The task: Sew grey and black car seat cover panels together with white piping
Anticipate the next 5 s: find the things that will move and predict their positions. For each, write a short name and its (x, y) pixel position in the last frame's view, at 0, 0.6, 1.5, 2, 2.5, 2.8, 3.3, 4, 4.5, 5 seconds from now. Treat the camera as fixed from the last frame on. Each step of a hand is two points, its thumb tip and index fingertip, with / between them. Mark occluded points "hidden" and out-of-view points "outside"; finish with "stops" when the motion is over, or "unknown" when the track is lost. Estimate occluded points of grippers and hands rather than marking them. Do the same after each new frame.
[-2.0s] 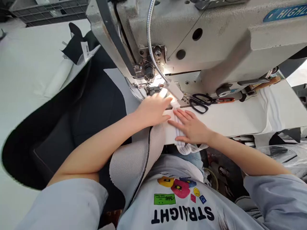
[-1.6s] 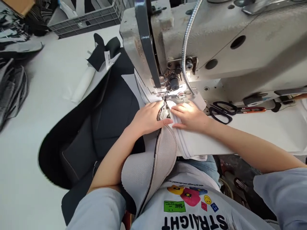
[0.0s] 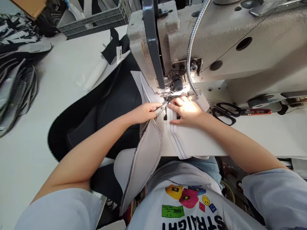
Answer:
black and grey seat cover: (115, 118) (112, 121) (116, 120) (117, 124) (116, 117) (116, 114) (114, 104) (114, 111) (113, 110) (113, 107)
white piping strip: (177, 139) (176, 141) (177, 142) (180, 142) (180, 139) (178, 147) (180, 146) (183, 140) stops
left hand: (158, 116)/(165, 111) (162, 115)/(169, 111) (160, 116)/(168, 115) (162, 116)/(168, 117) (161, 107)/(166, 107) (157, 127)/(157, 121) (150, 122)/(160, 110) (171, 128)/(168, 116) (168, 120)/(168, 111) (169, 117)/(170, 111)
right hand: (169, 122)/(167, 106) (174, 111)/(173, 109) (171, 109)/(168, 106) (172, 109)/(169, 104) (173, 118)/(174, 119) (158, 135)/(157, 133) (153, 133)/(152, 130) (173, 109)/(170, 108) (173, 109)/(168, 104) (172, 109)/(167, 105)

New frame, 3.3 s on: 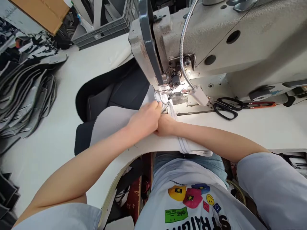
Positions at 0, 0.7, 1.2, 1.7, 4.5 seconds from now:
black and grey seat cover: (120, 102) (120, 109) (119, 108) (119, 106) (117, 103)
white piping strip: (182, 142) (185, 135) (184, 135) (184, 135) hidden
left hand: (152, 118)/(162, 107) (173, 124)/(170, 113) (170, 116)/(170, 108) (170, 113)/(171, 108) (162, 127)/(169, 118)
right hand: (156, 129)/(155, 127) (174, 106)/(171, 105) (174, 106)/(169, 101) (173, 106)/(169, 103) unknown

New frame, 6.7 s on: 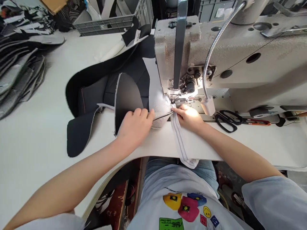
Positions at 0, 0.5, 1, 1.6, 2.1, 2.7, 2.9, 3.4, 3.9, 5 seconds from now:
black and grey seat cover: (118, 96) (117, 106) (118, 99) (118, 94) (118, 93) (117, 101) (117, 100) (115, 91) (115, 87) (110, 91)
white piping strip: (180, 141) (185, 147) (182, 145) (179, 145) (181, 142) (181, 143) (181, 144) (178, 141) (185, 140) (193, 143)
black-handled scissors: (226, 120) (226, 120) (226, 120) (226, 120) (226, 120) (226, 120) (226, 120) (226, 120) (226, 120) (214, 116)
left hand: (148, 122)/(153, 111) (172, 146)/(180, 126) (169, 141)/(174, 123) (170, 130)/(173, 116) (172, 121)/(171, 113) (168, 139)/(173, 130) (168, 136)/(171, 124) (168, 124)/(170, 115) (168, 114)/(171, 113) (167, 109)/(166, 107)
right hand: (177, 113)/(172, 109) (182, 115)/(175, 108) (177, 116)/(174, 112) (177, 113)/(175, 111) (177, 112)/(173, 107) (181, 113)/(179, 111) (178, 118)/(176, 118) (176, 116)/(173, 113) (176, 115)/(172, 110) (221, 120)/(215, 113)

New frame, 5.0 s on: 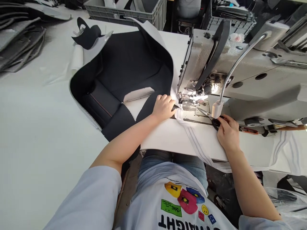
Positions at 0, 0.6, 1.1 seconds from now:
black and grey seat cover: (125, 80) (109, 89) (108, 87)
white piping strip: (194, 142) (185, 155) (189, 142)
black-handled scissors: (214, 121) (200, 141) (207, 137)
left hand: (175, 108)/(173, 105) (154, 127)/(155, 126) (170, 121)/(170, 123)
right hand: (222, 125)/(216, 118) (199, 142)/(190, 135) (210, 141)/(203, 132)

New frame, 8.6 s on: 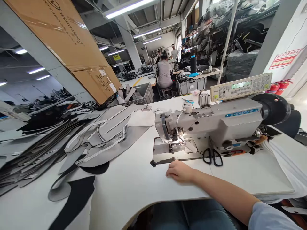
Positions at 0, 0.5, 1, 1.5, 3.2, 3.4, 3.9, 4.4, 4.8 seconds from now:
long grey and black side panel: hidden hidden hidden (151, 137) (112, 208) (128, 203) (129, 205) (149, 220) (152, 202)
large grey seat panel with white strips: (110, 128) (110, 128) (110, 128) (115, 132) outside (41, 226) (55, 217) (85, 200) (81, 195)
right hand: (169, 174)/(165, 177) (172, 173)/(167, 176) (170, 169)/(160, 168) (156, 159)/(148, 155) outside outside (134, 210)/(129, 195) (157, 204)/(147, 196) (152, 210)/(145, 202)

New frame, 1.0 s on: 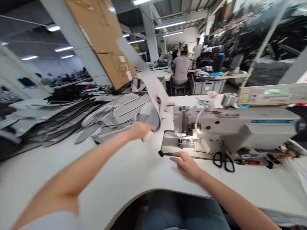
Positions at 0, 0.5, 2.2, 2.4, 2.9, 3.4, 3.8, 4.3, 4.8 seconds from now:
long grey and black side panel: hidden (162, 129) (120, 184) (135, 184) (135, 186) (152, 204) (156, 188) (158, 181) (166, 196)
large grey seat panel with white strips: (120, 115) (128, 118) (48, 187) (61, 184) (74, 179) (96, 171) (93, 167) (98, 163) (103, 169)
right hand: (178, 163)/(169, 159) (164, 150)/(157, 146) (131, 227)/(119, 228) outside (140, 191)/(136, 177) (161, 192)/(152, 182) (156, 196)/(150, 187) (162, 172)/(156, 166) (167, 189)/(163, 180)

